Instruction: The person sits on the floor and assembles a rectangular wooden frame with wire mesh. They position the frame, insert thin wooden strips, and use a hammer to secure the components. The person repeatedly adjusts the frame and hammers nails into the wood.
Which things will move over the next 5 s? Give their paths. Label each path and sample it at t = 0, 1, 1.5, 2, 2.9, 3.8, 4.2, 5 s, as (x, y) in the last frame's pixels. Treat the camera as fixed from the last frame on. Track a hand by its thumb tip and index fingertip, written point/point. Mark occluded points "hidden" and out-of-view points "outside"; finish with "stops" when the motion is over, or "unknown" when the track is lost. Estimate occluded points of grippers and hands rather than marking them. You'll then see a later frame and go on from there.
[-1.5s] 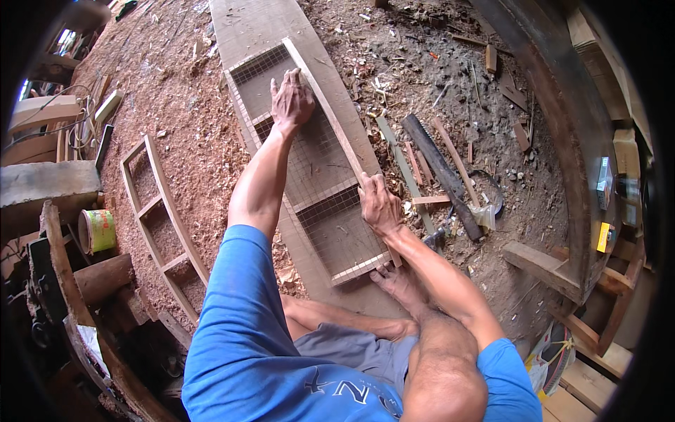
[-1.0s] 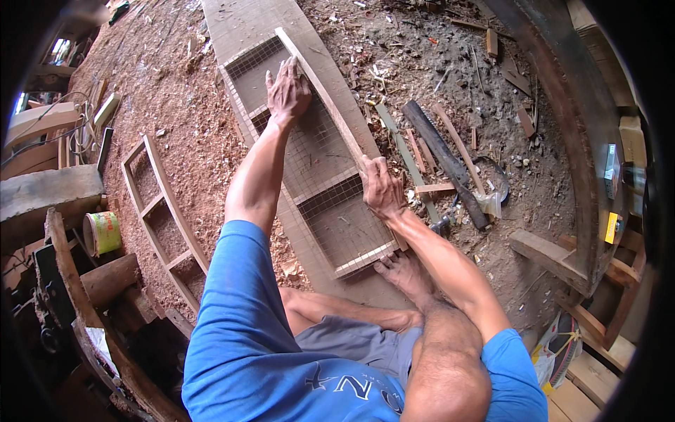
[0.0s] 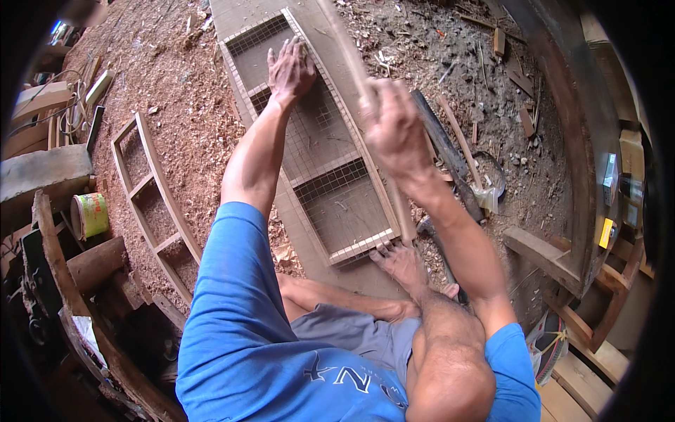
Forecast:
thin wooden strip: (369, 105) (341, 108) (341, 109) (339, 116) (344, 126) (344, 125) (345, 122) (343, 112)
left hand: (310, 53)/(301, 40) (306, 56)/(297, 39) (304, 57)/(306, 36) (321, 63)/(311, 38) (316, 62)/(307, 40) (319, 62)/(309, 40) (319, 62)/(311, 38) (329, 87)/(333, 75)
right hand: (369, 103)/(370, 96) (365, 155)/(363, 141) (365, 151)/(360, 135) (358, 150)/(357, 139) (389, 235)/(393, 228) (389, 235)/(395, 227) (394, 234)/(387, 213) (388, 229)/(385, 221)

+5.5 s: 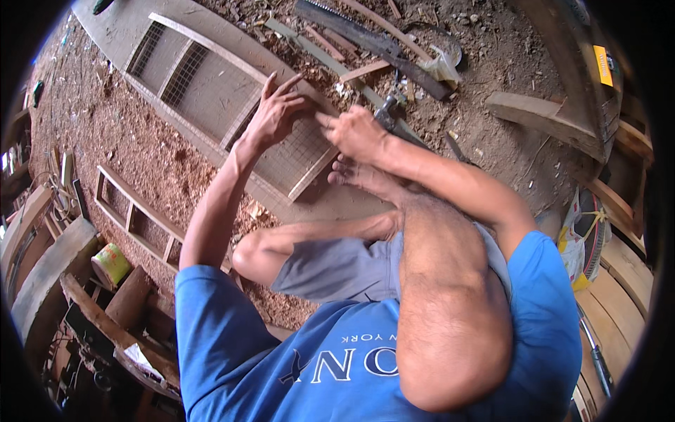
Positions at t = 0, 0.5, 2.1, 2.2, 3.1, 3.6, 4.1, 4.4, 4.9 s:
left hand: (300, 111)/(312, 107) (303, 113)/(310, 107) (301, 120)/(309, 108) (302, 121)/(309, 110) (305, 116)/(315, 109) (304, 113)/(313, 106) (308, 113)/(308, 106) (308, 113)/(309, 106) (313, 112)/(327, 91)
right hand: (338, 137)/(338, 139) (346, 150)/(339, 132) (331, 146)/(342, 141) (330, 146)/(344, 143) (332, 142)/(348, 139) (438, 73)/(435, 70) (450, 68)/(452, 63) (452, 73)/(453, 68) (450, 69)/(447, 65)

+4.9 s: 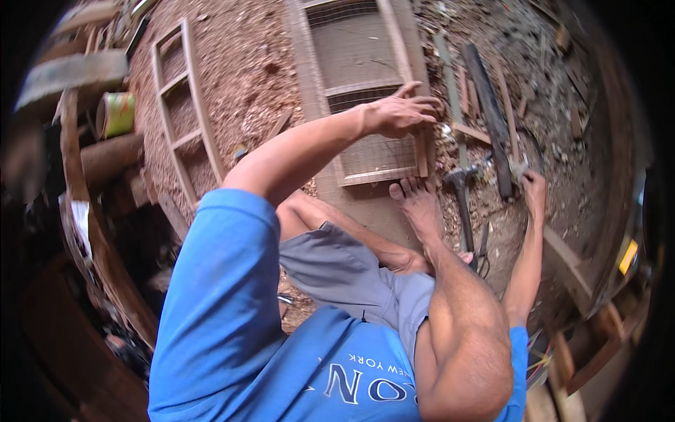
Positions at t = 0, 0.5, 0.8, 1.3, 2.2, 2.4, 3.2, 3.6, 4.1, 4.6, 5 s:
thin wooden strip: (400, 51) (400, 48) (401, 51) (402, 55) (425, 59) (429, 62) (445, 67) (449, 65) (441, 58) (436, 63) (412, 62)
left hand: (410, 129)/(434, 124) (418, 128)/(436, 121) (417, 132)/(434, 124) (419, 126)/(427, 98) (404, 146)/(392, 119) (405, 141)/(391, 121) (412, 132)/(396, 119) stops
right hand: (521, 177)/(520, 173) (528, 177)/(528, 173) (549, 175)/(548, 175) (418, 141)/(426, 130) (437, 126)/(440, 122) (436, 129)/(437, 124) (448, 143)/(448, 135) (448, 147)/(450, 138) (451, 146)/(445, 143) (447, 137)/(442, 135) (428, 125)/(428, 121)

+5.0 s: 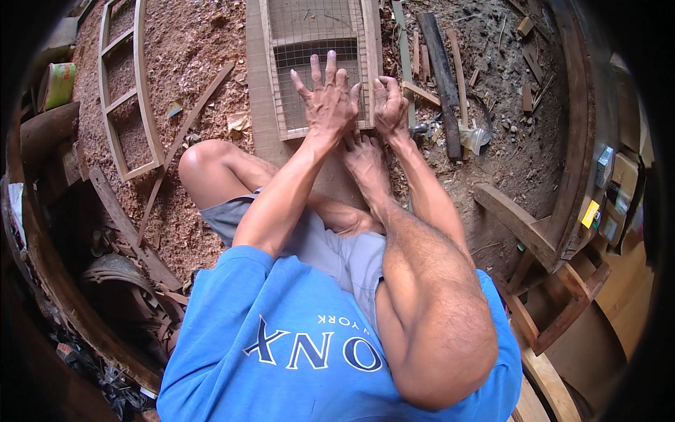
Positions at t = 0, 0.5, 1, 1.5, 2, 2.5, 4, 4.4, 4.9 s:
thin wooden strip: (369, 21) (365, 21) (363, 24) (363, 27) (360, 28) (359, 43) (361, 32) stops
left hand: (359, 87)/(342, 73) (359, 87)/(341, 73) (359, 87)/(341, 71) (356, 95)/(373, 73) (367, 114)/(373, 78) (368, 117)/(374, 92) (371, 122)/(372, 100) (368, 119)/(372, 105) (369, 119)/(373, 108)
right hand: (379, 81)/(377, 80) (378, 86)/(378, 84) (372, 86)/(375, 82) (371, 87)/(373, 83) (366, 89)/(367, 78) (403, 135)/(396, 124) (383, 116)/(383, 111) (380, 119)/(375, 111) (378, 123)/(376, 112)

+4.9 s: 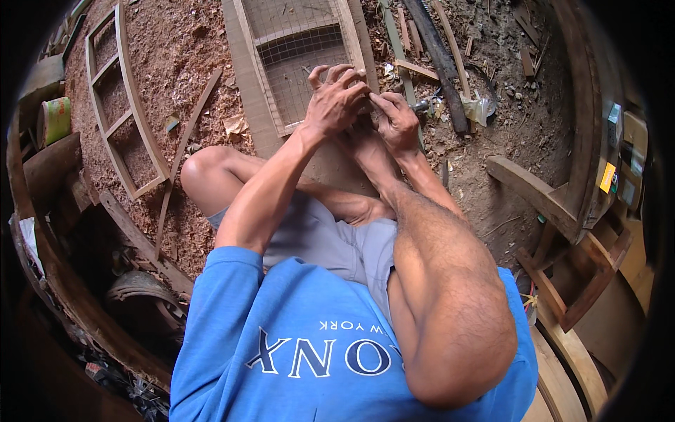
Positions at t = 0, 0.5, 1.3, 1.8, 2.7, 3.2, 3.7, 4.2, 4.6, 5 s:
thin wooden strip: (344, 15) (343, 12) (342, 10) (343, 10) (342, 15) (342, 9) (346, 24) outside stops
claw hammer: hidden hidden (416, 129) (420, 126) (415, 131) (414, 128) (406, 129) (406, 119) (412, 119) (422, 126)
left hand: (366, 103)/(369, 92) (363, 102)/(370, 94) (364, 101)/(363, 97) (366, 104)/(362, 98) (363, 104)/(360, 96) (372, 108)/(369, 78) (371, 108)/(369, 65) (371, 108)/(367, 63) (370, 109)/(364, 62) (369, 109)/(361, 62)
right hand: (376, 105)/(371, 95) (377, 107)/(374, 97) (418, 149)/(433, 145) (419, 152)/(427, 140) (408, 151)/(419, 120) (414, 150)/(423, 123) (408, 148)/(415, 119) (412, 144)/(418, 114) (415, 142)/(423, 115) (415, 141)/(425, 112)

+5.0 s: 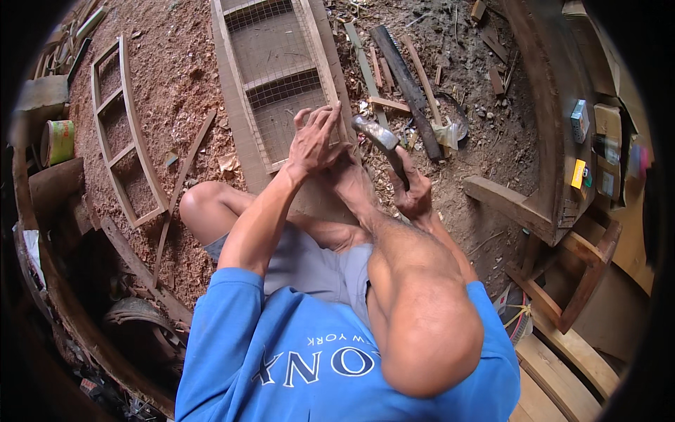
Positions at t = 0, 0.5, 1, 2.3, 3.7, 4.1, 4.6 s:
wooden frame with wire mesh: (272, 46) (272, 46) (272, 46) (235, 32) (247, 75) (263, 68) (291, 55)
thin wooden strip: (314, 38) (312, 34) (311, 31) (300, 24) (260, 107) (254, 107) (253, 112)
claw hammer: (392, 156) (381, 144) (400, 145) (410, 156) hidden hidden hidden
left hand: (347, 145)/(337, 102) (347, 148)/(337, 103) (339, 144)/(330, 110) (208, 65)/(209, 79) (294, 124)/(302, 109) (295, 122)/(299, 112) (298, 129)/(304, 115)
right hand: (388, 171)/(395, 144) (389, 164)/(391, 136) (409, 163)/(411, 145) (256, 142)/(262, 142) (389, 117)/(397, 122) (387, 105)/(394, 109) (388, 101)/(392, 107)

